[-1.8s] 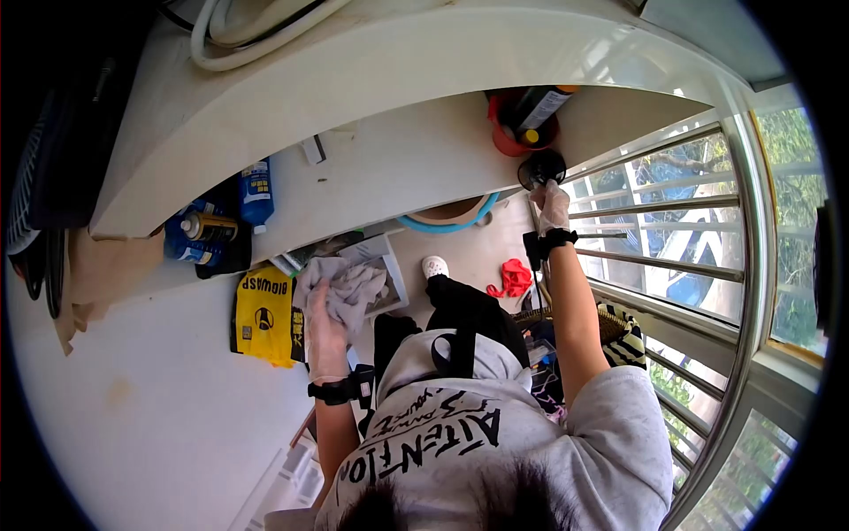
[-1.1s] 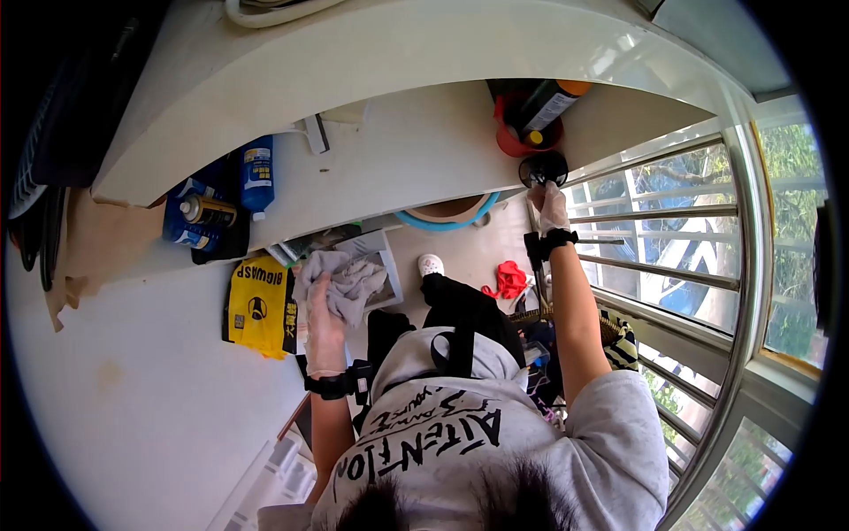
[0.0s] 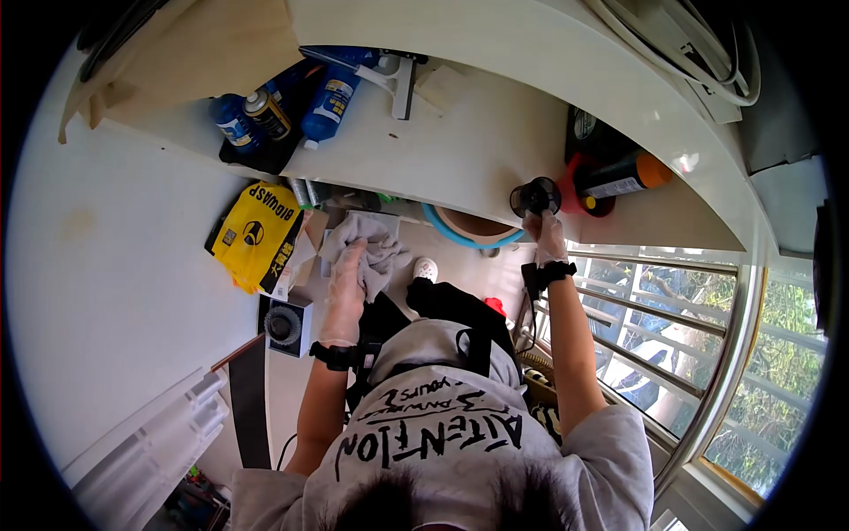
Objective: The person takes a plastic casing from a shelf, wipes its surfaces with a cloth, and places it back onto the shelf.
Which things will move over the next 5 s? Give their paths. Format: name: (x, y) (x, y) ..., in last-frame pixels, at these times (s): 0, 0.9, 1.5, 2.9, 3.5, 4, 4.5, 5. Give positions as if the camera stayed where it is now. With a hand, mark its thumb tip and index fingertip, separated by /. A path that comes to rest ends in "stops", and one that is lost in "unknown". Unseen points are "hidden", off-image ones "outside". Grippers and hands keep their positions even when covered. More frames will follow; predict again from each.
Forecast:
small black mesh cup: (535, 198) (525, 191) (525, 191) (520, 192) (520, 150) (549, 99) (552, 103) (530, 143)
grey cleaning cloth: (371, 250) (336, 260) (327, 278) (366, 261) (377, 272) (366, 292) (375, 285) (373, 267)
left hand: (360, 237)/(367, 227) (321, 246)/(335, 239) (312, 265)/(321, 257) (352, 252)/(357, 240) (362, 262)/(365, 255) (354, 287)/(366, 279) (362, 274)/(375, 274) (363, 255)/(370, 249)
right hand: (548, 204)/(530, 213) (541, 204)/(533, 219) (606, 82)/(630, 69) (528, 174)/(517, 138) (532, 155)/(524, 121) (551, 101)/(554, 76) (558, 106)/(561, 82) (536, 143)/(537, 112)

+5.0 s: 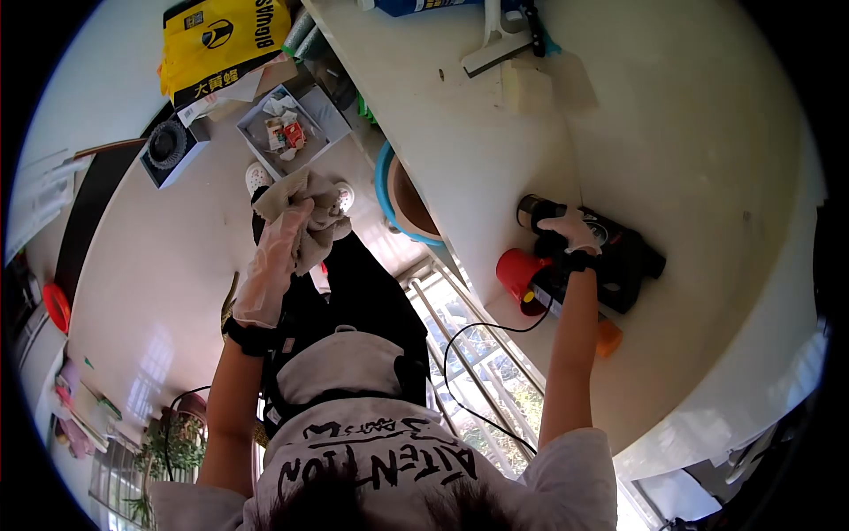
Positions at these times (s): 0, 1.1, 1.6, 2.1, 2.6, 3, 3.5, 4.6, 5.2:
small black mesh cup: (539, 214) (537, 234) stops
grey cleaning cloth: (309, 216) (294, 219) (273, 211) (299, 173) (255, 198) (213, 225) (145, 281) (163, 282) (206, 158)
white plastic casing: (527, 88) (524, 83) (533, 77) (487, 132) (141, 160) (141, 119) (182, 177) (108, 225) (165, 96)
left hand: (310, 197)/(321, 186) (288, 199)/(300, 193) (264, 194)/(285, 187) (280, 156)/(302, 151) (110, 109)/(182, 88) (83, 90)/(145, 69) (97, 99)/(160, 102) (82, 171)/(149, 142) (198, 145)/(198, 135)
right hand: (544, 220)/(568, 197) (511, 101)/(553, 88) (530, 89)/(552, 91) (532, 189)/(511, 151) (193, 282)/(201, 10) (336, 180)/(400, 46) (223, 305)/(262, 165) (181, 304)/(178, 258) (200, 143)/(190, 135)

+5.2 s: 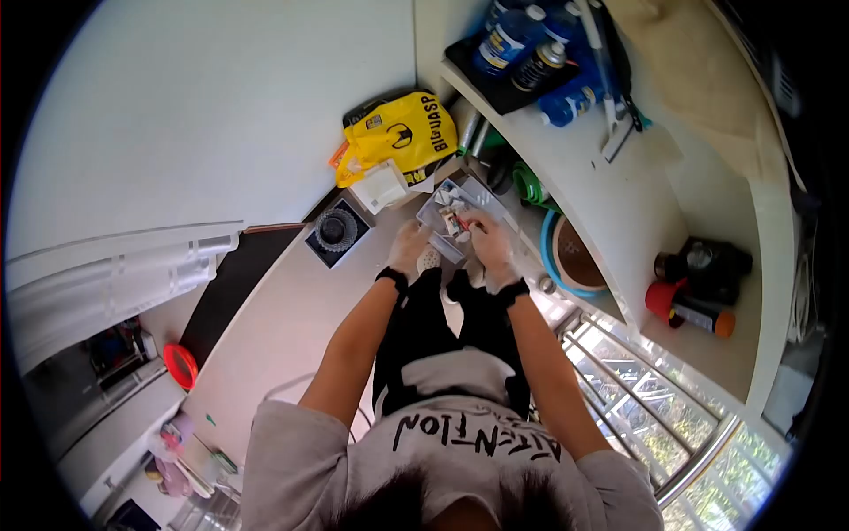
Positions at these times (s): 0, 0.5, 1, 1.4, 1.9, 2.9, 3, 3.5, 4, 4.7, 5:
grey cleaning cloth: (452, 239) (403, 232) (424, 238) (451, 245) (504, 267) (552, 348) (562, 355) (535, 336) (518, 365) (457, 282) (503, 329)
white plastic casing: (382, 186) (382, 200) (382, 211) (406, 226) (411, 219) (576, 316) (594, 328) (615, 344) (504, 276) (512, 214) (496, 219)
left hand: (428, 229)/(419, 220) (371, 192)/(371, 191) (361, 202)/(365, 205) (408, 218)/(417, 224) (429, 217)/(431, 203) (549, 322)/(559, 298) (563, 343)/(575, 296) (576, 342)/(595, 294) (506, 229)/(524, 238) (466, 199)/(507, 208) (443, 144)/(489, 145)
right hand: (475, 226)/(465, 220) (414, 213)/(404, 217) (390, 220)/(395, 217) (435, 246)/(427, 232) (533, 239)/(533, 221) (630, 360)/(625, 318) (631, 374)/(624, 324) (549, 360)/(559, 327) (558, 380)/(544, 322) (421, 352)/(442, 295) (559, 340)/(555, 312)

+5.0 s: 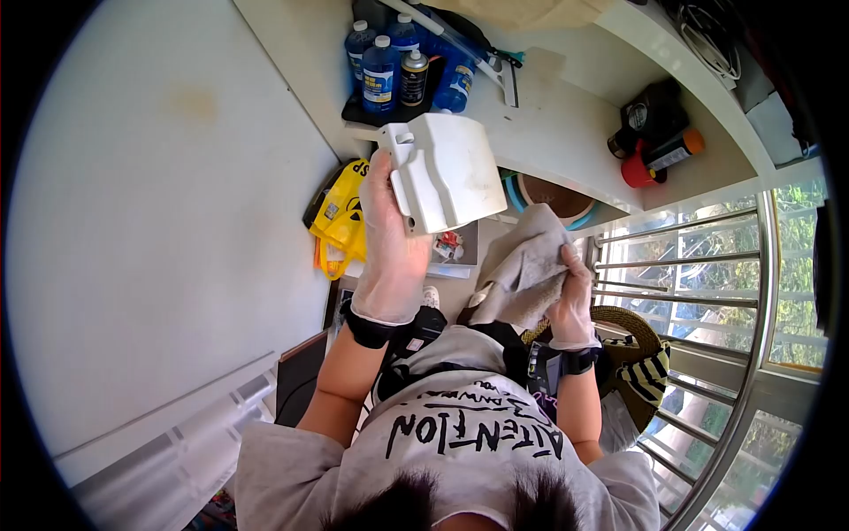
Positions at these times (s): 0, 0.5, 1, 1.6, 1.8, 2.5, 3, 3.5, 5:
grey cleaning cloth: (524, 267) (487, 181) (514, 201) (500, 206) (513, 209) (535, 224) (526, 226) (558, 226) (536, 247)
white plastic casing: (444, 173) (472, 226) (463, 212) (462, 218) (467, 218) (442, 206) (477, 199) (505, 235) (458, 170)
left hand: (381, 152)/(408, 136) (451, 176)/(475, 163) (397, 186)/(430, 173) (425, 189)/(449, 177) (429, 193)/(450, 179) (415, 188)/(432, 173) (527, 231)/(498, 214) (495, 191)/(514, 189) (426, 162)/(449, 142)
right hand: (568, 240)/(550, 226) (501, 188)/(507, 143) (525, 183)/(515, 167) (498, 191)/(507, 165) (514, 191)/(515, 171) (555, 226)/(555, 205) (502, 280)/(534, 196) (569, 243)/(554, 210) (596, 230)/(579, 212)

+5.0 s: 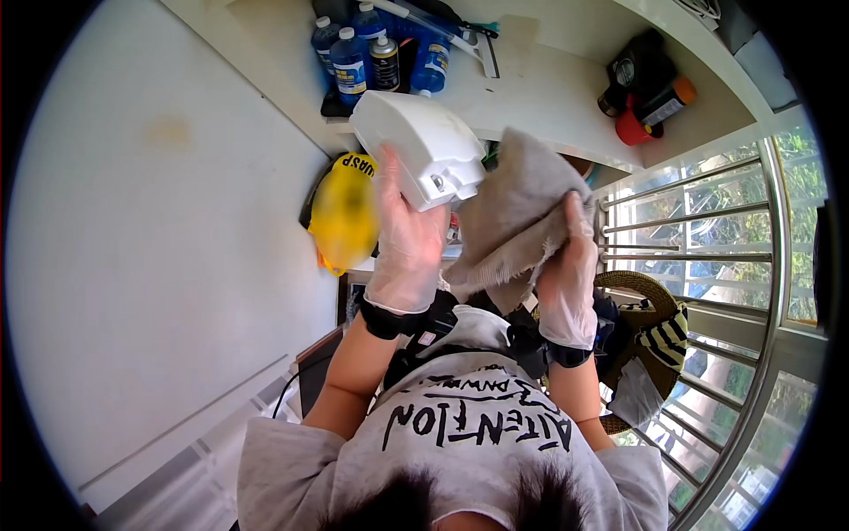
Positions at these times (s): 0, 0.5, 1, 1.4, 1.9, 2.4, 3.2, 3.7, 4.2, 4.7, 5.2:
grey cleaning cloth: (517, 216) (473, 185) (464, 187) (526, 209) (484, 200) (441, 176) (474, 201) (608, 217) (587, 235) (594, 208) (615, 217)
white plastic casing: (419, 147) (413, 144) (411, 144) (433, 160) (437, 157) (436, 156) (433, 154) (523, 196) (553, 203) (553, 168) (561, 197)
left hand: (382, 145)/(408, 121) (383, 152)/(441, 130) (384, 148)/(424, 125) (388, 147)/(411, 131) (431, 167)/(457, 156) (422, 160)/(448, 146) (427, 169)/(463, 160) (489, 170)/(495, 158) (512, 189)/(532, 170) (524, 173)/(551, 158) (526, 179)/(544, 160)
right hand: (579, 190)/(561, 174) (470, 225)/(467, 190) (474, 225)/(463, 191) (578, 181)/(570, 161) (501, 214)/(492, 188) (467, 220)/(447, 205) (480, 240)/(476, 205) (614, 221)/(601, 206) (587, 233)/(583, 221) (590, 261)/(602, 228) (633, 208)/(625, 198)

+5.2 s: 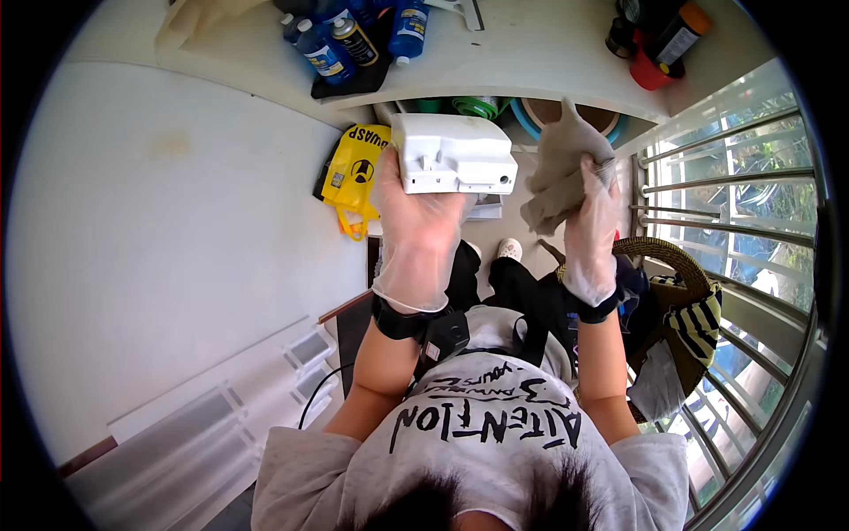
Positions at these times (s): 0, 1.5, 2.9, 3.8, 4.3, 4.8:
grey cleaning cloth: (565, 170) (528, 254) (490, 200) (537, 190) (399, 194) (533, 208)
white plastic casing: (454, 154) (453, 144) (353, 159) (364, 159) (358, 170) (392, 180)
left hand: (397, 143)/(423, 116) (398, 141)/(415, 118) (298, 184)/(323, 145) (337, 167)/(344, 140) (329, 172)/(377, 137) (319, 169)/(362, 134)
right hand: (588, 155)/(581, 144) (516, 197)/(507, 182) (463, 171)/(467, 164) (569, 163)/(553, 157) (428, 240)/(391, 190) (565, 177)/(555, 168)

